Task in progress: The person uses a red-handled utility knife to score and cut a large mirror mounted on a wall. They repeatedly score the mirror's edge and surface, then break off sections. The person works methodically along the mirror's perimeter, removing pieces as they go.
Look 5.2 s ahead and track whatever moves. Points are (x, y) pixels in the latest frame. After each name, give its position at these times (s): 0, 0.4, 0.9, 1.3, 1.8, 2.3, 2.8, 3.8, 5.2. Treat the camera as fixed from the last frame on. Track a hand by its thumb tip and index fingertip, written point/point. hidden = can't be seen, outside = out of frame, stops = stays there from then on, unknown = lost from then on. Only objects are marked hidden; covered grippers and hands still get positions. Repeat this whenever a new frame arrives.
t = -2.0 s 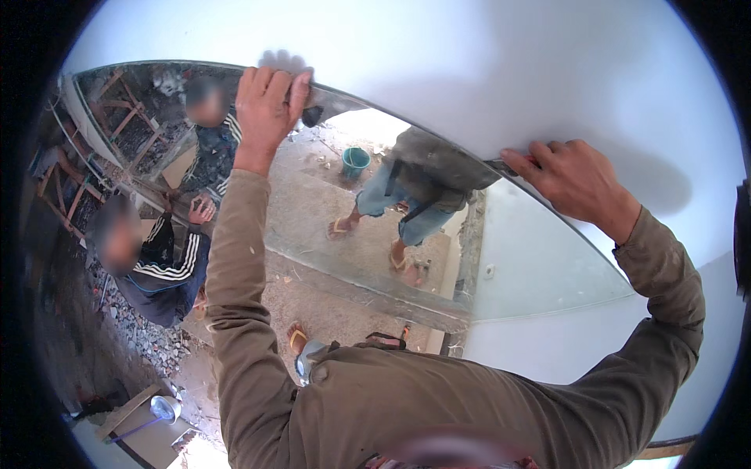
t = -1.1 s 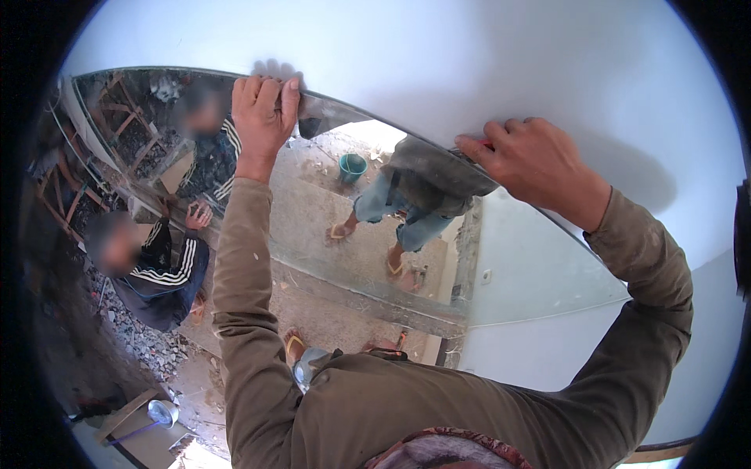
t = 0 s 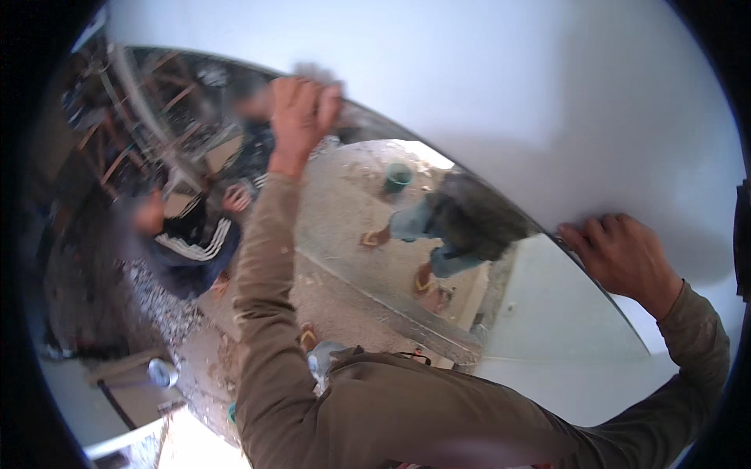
red-handled utility knife: (568, 238) (555, 202) (504, 179) (522, 191) (577, 229) (542, 173) (517, 187) (508, 168) (593, 216)
left hand: (334, 86)/(322, 93) (326, 81)/(317, 86) (453, 175)/(448, 154) (461, 146)/(425, 160) (439, 108)/(397, 138) (440, 118)/(410, 138) (455, 137)/(421, 154) (455, 121)/(412, 143) (295, 87)/(276, 57)
right hand: (589, 244)/(571, 225) (592, 216)/(567, 183) (525, 188)/(511, 171) (542, 201)/(529, 183) (598, 237)/(578, 213) (581, 187)/(551, 151) (542, 199)/(526, 181) (529, 179)/(502, 158) (604, 239)/(610, 204)

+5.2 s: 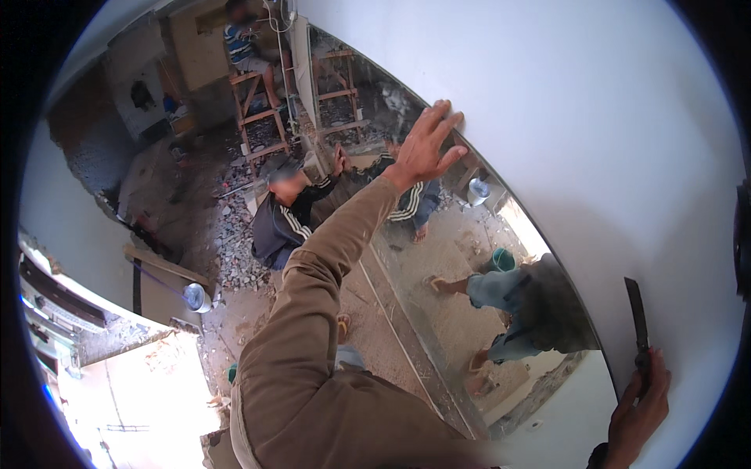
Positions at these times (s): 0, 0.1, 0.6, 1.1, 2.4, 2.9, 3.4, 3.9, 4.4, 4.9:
red-handled utility knife: (642, 353) (637, 314) (395, 53) (380, 58) (444, 109) (452, 108) (486, 102) (439, 106) (449, 117) (488, 145)
left hand: (466, 153)/(460, 120) (459, 151)/(455, 119) (484, 175)/(477, 147) (482, 171)/(484, 153) (420, 107)/(419, 98) (429, 97)/(423, 95) (429, 97)/(420, 97) (411, 98)/(412, 91) (411, 94)/(412, 88) (410, 94)/(411, 85)
right hand: (642, 376)/(658, 346) (634, 330)/(647, 294) (408, 54)/(402, 47) (389, 55)/(392, 56) (459, 112)/(454, 104) (468, 110)/(459, 100) (501, 110)/(479, 93) (456, 104)/(443, 96) (468, 117)/(451, 104) (514, 144)/(490, 124)

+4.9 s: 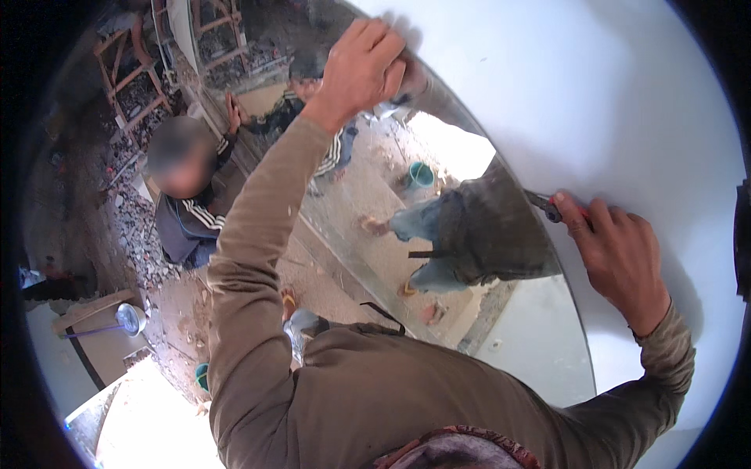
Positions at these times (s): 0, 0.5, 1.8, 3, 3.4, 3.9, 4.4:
red-handled utility knife: (553, 210) (499, 120) (536, 196) (489, 129) (581, 255) (509, 105) (481, 115)
left hand: (394, 52)/(402, 39) (418, 50)/(396, 53) (410, 45)/(396, 53) (407, 40)/(392, 51) (406, 34)/(391, 44) (420, 45)/(393, 49) (414, 42)/(396, 45)
right hand: (587, 225)/(567, 187) (535, 149)/(516, 104) (566, 207)/(542, 170) (524, 150)/(520, 127) (602, 265)/(591, 235) (543, 134)/(522, 94) (510, 126)/(505, 110)

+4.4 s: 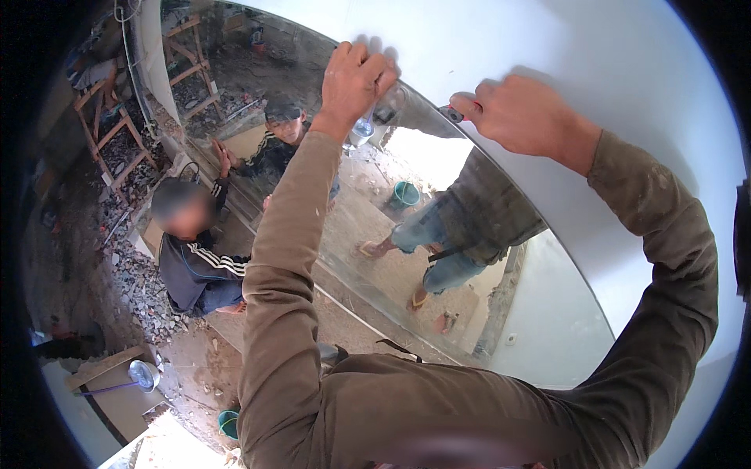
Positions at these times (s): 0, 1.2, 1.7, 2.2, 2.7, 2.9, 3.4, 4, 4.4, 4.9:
red-handled utility knife: (455, 114) (610, 320) (599, 327) (584, 312) (597, 322) (609, 317) (588, 182) (485, 114) (431, 92) (462, 119)
left hand: (390, 65)/(377, 70) (452, 165)/(455, 148) (526, 242)/(537, 217) (541, 235)/(526, 218) (534, 233)/(532, 214) (521, 226)/(533, 199) (528, 235)/(525, 204) (536, 232)/(533, 216) (419, 157)/(417, 137) (403, 71)/(382, 74)
right hand: (480, 118)/(473, 106) (600, 323)/(610, 317) (600, 322)/(612, 312) (580, 313)/(593, 304) (593, 315)/(600, 309) (600, 311)/(600, 305) (597, 198)/(600, 170) (514, 123)/(493, 101) (456, 96)/(441, 81) (486, 127)/(483, 111)

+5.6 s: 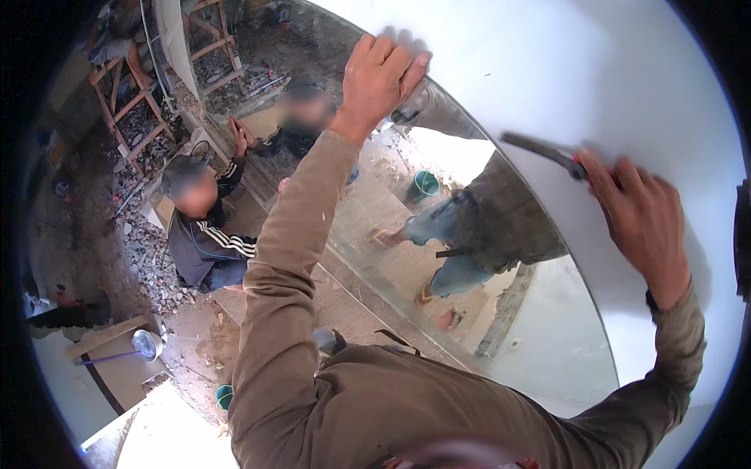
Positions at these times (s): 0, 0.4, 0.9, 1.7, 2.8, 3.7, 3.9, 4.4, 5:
red-handled utility knife: (576, 166) (472, 107) (493, 131) (479, 97) (560, 155) (498, 138) (561, 215) (621, 242) (562, 294)
left hand: (427, 60)/(402, 66) (427, 63)/(403, 68) (427, 56)/(401, 64) (419, 57)/(397, 67) (409, 59)/(393, 57) (384, 36)/(361, 42) (383, 37)/(361, 43) (385, 58)/(377, 44) (514, 222)/(519, 187)
right hand: (606, 188)/(587, 155) (502, 118)/(496, 101) (520, 143)/(515, 122) (511, 110)/(493, 86) (597, 179)/(580, 139) (527, 153)/(511, 130) (579, 219)/(564, 194) (608, 261)/(621, 243) (566, 300)/(584, 285)

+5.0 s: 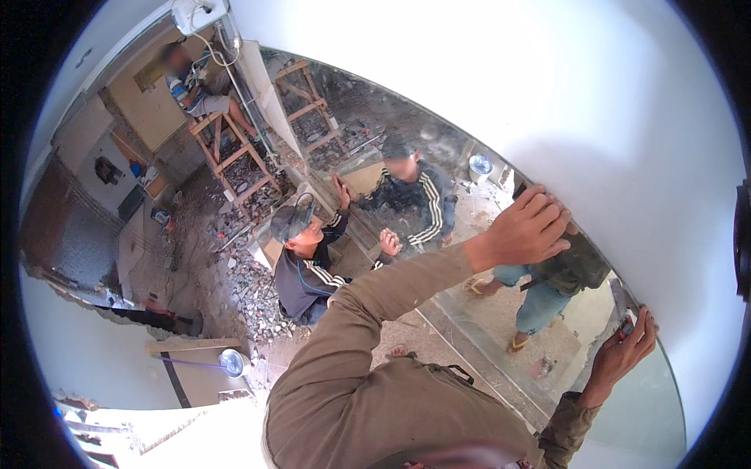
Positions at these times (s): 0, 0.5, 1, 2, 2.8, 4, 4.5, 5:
red-handled utility knife: (625, 319) (636, 312) (608, 187) (363, 64) (510, 153) (589, 221) (526, 140) (505, 145)
left hand: (566, 248)/(564, 213) (545, 236)/(550, 206) (361, 86)/(359, 66) (342, 79)/(343, 66) (334, 80)/(336, 66) (463, 142)/(474, 130) (440, 127)/(446, 114) (460, 113)/(446, 121)
right hand: (630, 325)/(646, 307) (636, 322)/(647, 309) (618, 212)/(620, 173) (376, 61)/(381, 61) (528, 147)/(517, 138) (614, 220)/(597, 199) (553, 152)/(534, 129) (529, 141)/(527, 135)

